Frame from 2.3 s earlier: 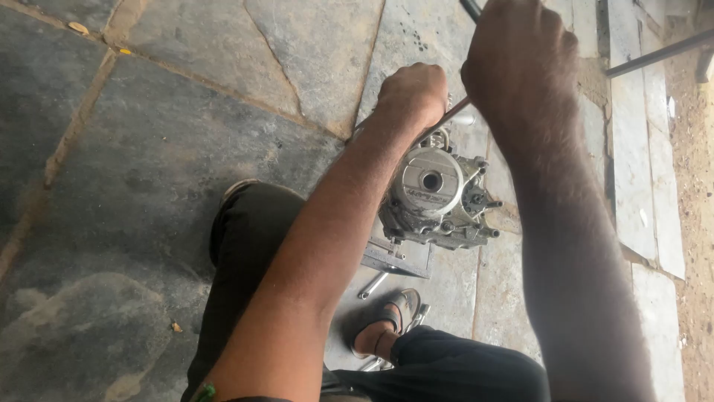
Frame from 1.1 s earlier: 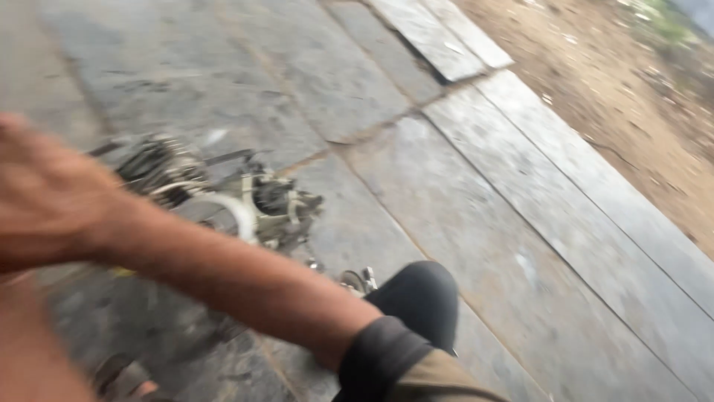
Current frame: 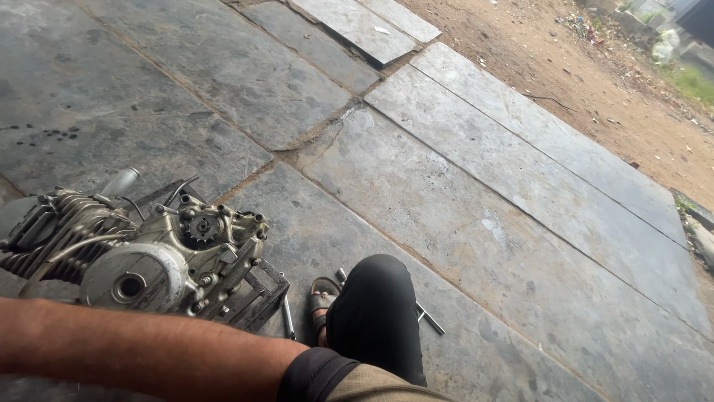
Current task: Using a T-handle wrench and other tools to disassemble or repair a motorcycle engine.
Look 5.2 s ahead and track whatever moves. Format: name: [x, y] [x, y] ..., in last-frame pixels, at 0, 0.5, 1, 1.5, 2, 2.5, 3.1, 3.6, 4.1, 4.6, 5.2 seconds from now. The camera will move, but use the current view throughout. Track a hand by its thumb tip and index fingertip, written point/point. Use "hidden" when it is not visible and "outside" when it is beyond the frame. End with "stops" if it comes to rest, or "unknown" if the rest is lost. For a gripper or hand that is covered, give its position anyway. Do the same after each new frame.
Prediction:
steel T-handle wrench: hidden hidden outside outside outside outside outside outside outside [97, 273] [150, 295]

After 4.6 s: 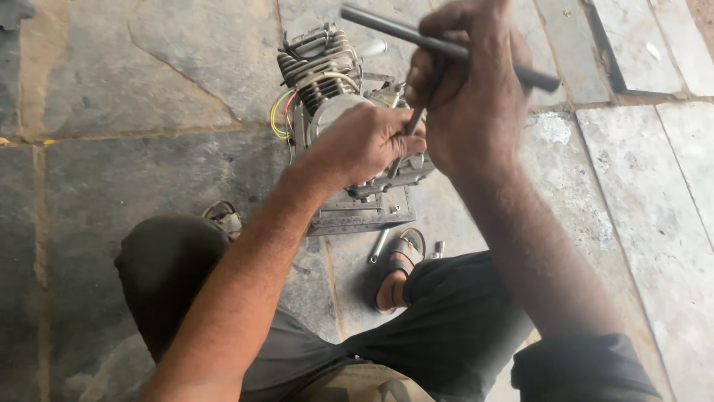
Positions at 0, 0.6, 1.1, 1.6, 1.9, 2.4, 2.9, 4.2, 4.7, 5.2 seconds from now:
steel T-handle wrench: [437, 65] [432, 112] [396, 139] [376, 132] [299, 150] [403, 76] [320, 133] [361, 137] [373, 146] [384, 171]
left hand: [426, 146]/[417, 137] [404, 177]/[392, 167] [384, 185]/[369, 168] [390, 178]/[385, 175] [346, 151]/[357, 133] unknown
right hand: [501, 9]/[436, 42] [519, 82]/[450, 106] [424, 92]/[395, 137] [455, 122]/[498, 88] [327, 167]/[355, 110] [318, 168]/[333, 135] [336, 204]/[331, 173] [344, 235]/[373, 143] [349, 211]/[386, 149] [421, 127]/[394, 121]

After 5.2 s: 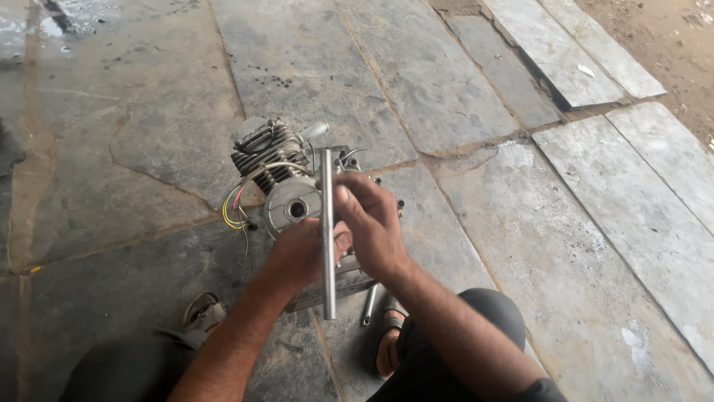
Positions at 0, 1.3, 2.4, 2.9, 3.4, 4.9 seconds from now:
steel T-handle wrench: [328, 232] [330, 224] [326, 218] [335, 213] [331, 215] [305, 238]
left hand: [351, 237]/[343, 244] [344, 248]/[348, 200] [326, 243]/[326, 234] [332, 240]/[324, 223] [324, 239]/[320, 216] [323, 254]/[317, 246]
right hand: [339, 192]/[323, 187] [363, 191]/[319, 207] [318, 236]/[329, 220] [308, 234]/[328, 208] [308, 236]/[327, 211] [309, 249]/[301, 241]

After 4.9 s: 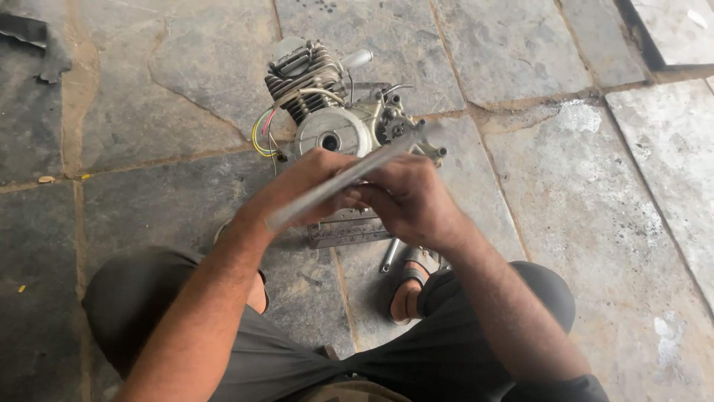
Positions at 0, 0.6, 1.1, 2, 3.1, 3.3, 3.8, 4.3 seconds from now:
steel T-handle wrench: [348, 179] [375, 164] [350, 172] [335, 196] [351, 159] [355, 177] [333, 175] [330, 188]
left hand: [364, 199]/[358, 190] [369, 186]/[368, 178] [367, 172]/[356, 171] [363, 187]/[346, 199] [357, 179]/[354, 178] [359, 183]/[353, 181] [349, 187]/[357, 187] [368, 179]/[357, 176]
right hand: [352, 190]/[344, 181] [342, 188]/[353, 168] [349, 181]/[349, 174] [325, 196]/[331, 169] [340, 193]/[344, 165] [341, 193]/[339, 181] [338, 199]/[344, 171] [335, 197]/[340, 177]

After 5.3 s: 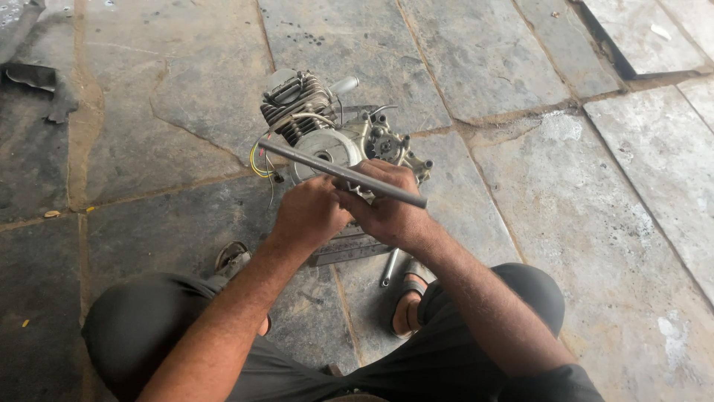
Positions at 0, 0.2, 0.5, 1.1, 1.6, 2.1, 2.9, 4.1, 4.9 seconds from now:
steel T-handle wrench: [340, 175] [338, 176] [348, 189] [329, 180] [310, 180] [415, 120] [511, 90] [461, 87] [478, 93]
bundle of coloured wires: [260, 157] [260, 157] [260, 157] [260, 157] [260, 157] [260, 157] [260, 157] [328, 180] [279, 174]
left hand: [357, 198]/[340, 193] [350, 206]/[343, 208] [352, 195]/[343, 203] [343, 196]/[340, 199] [333, 203]/[336, 193] [345, 218]/[343, 203] [239, 134]/[227, 160] [336, 201]/[332, 206] [263, 142]/[268, 111]
right hand: [334, 196]/[338, 184] [334, 193]/[338, 177] [328, 197]/[333, 182] [332, 194]/[338, 186] [332, 201]/[332, 193] [382, 152]/[382, 147] [488, 103]/[486, 118] [443, 119]/[447, 124] [465, 124]/[465, 129]

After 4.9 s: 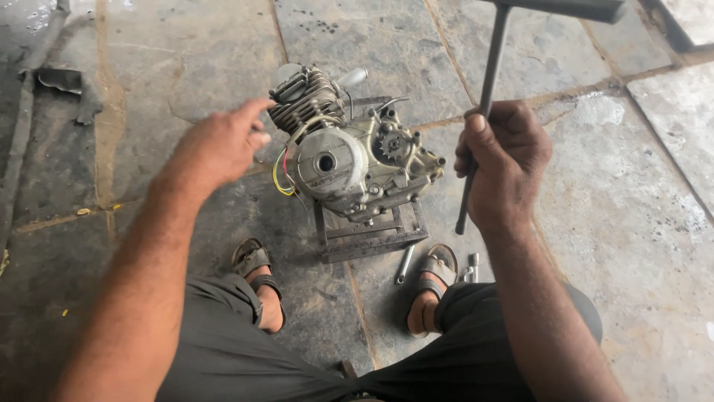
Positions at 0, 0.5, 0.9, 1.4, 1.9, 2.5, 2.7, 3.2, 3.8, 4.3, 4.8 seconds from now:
steel T-handle wrench: [490, 80] [497, 87] [496, 91] [495, 95] [417, 123] [375, 145] [378, 156] [378, 152] stops
bundle of coloured wires: [283, 170] [298, 175] [334, 169] [321, 158] [327, 157] [333, 159] [334, 159] stops
left hand: [266, 137]/[271, 105] [308, 159]/[322, 142] [336, 166]/[342, 145] [322, 159]/[316, 158] [331, 162]/[328, 163] [331, 164]/[340, 163] [331, 163]/[343, 158] [333, 162]/[339, 165] stops
right hand: [473, 117]/[475, 121] [481, 123]/[482, 125] [481, 126]/[482, 131] [479, 131]/[481, 135] [433, 150]/[434, 111] [425, 170]/[380, 149] [427, 179]/[380, 156] [427, 177]/[381, 154] stops

